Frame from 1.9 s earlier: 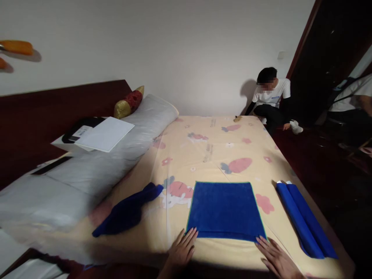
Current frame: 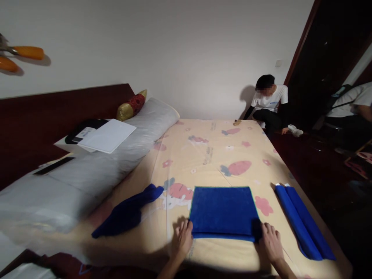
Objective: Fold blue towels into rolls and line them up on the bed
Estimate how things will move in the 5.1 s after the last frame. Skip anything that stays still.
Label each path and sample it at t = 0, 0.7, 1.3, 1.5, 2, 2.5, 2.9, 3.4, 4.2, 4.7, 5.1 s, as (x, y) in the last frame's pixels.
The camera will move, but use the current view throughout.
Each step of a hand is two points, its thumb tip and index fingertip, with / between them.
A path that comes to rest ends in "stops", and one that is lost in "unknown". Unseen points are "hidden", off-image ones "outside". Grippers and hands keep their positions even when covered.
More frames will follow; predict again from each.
left hand: (187, 235)/(193, 228) (206, 240)/(209, 233) (214, 232)/(218, 228) (210, 231)/(213, 229) (216, 235)/(220, 226) (211, 234)/(215, 221) (187, 234)/(190, 221) (192, 238)/(199, 230) (214, 235)/(220, 226) (206, 235)/(213, 222) (188, 232)/(192, 220)
right hand: (263, 237)/(259, 227) (249, 242)/(248, 239) (232, 237)/(229, 233) (238, 237)/(234, 230) (228, 238)/(222, 229) (233, 239)/(229, 226) (258, 237)/(256, 224) (257, 238)/(249, 232) (228, 238)/(222, 228) (231, 238)/(226, 225) (257, 236)/(253, 224)

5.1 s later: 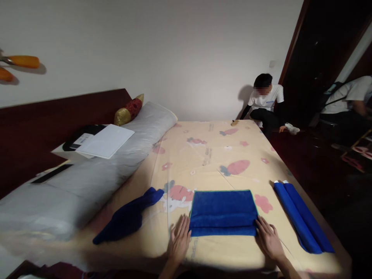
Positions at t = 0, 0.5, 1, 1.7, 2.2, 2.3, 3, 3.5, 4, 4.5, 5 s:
left hand: (190, 233)/(193, 221) (194, 232)/(201, 225) (214, 233)/(220, 224) (210, 229)/(212, 217) (198, 241)/(206, 228) (198, 237)/(206, 226) (209, 227)/(215, 218) (218, 225)/(222, 214) (199, 233)/(204, 222) (198, 223)/(204, 221) (210, 225)/(211, 214)
right hand: (258, 233)/(253, 222) (255, 230)/(250, 225) (230, 233)/(223, 225) (236, 227)/(234, 217) (254, 237)/(247, 225) (253, 234)/(247, 223) (230, 228)/(227, 219) (226, 226)/(223, 216) (254, 230)/(248, 219) (252, 222)/(248, 219) (236, 221)/(236, 213)

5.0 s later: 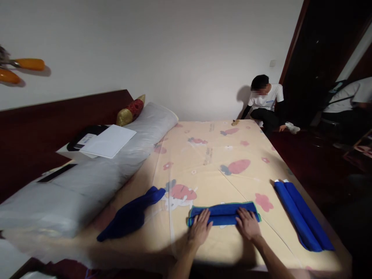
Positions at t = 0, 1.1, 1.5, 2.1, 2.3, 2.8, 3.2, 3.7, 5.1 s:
blue towel with green trim: (224, 215) (222, 214) (223, 214) (223, 211) (224, 221) (222, 216) (221, 215) (235, 215) (301, 166)
left hand: (211, 224)/(212, 213) (198, 210)/(197, 201) (204, 217)/(204, 208) (198, 223)/(204, 214) (197, 222)/(202, 218) (212, 225)/(215, 210) (194, 221)/(198, 210) (219, 233)/(220, 226) (229, 245)/(231, 231)
right hand: (237, 220)/(237, 211) (244, 215)/(245, 207) (238, 217)/(238, 209) (253, 219)/(248, 212) (252, 219)/(248, 215) (234, 224)/(229, 211) (248, 218)/(243, 209) (246, 207)/(245, 198) (325, 177)/(319, 168)

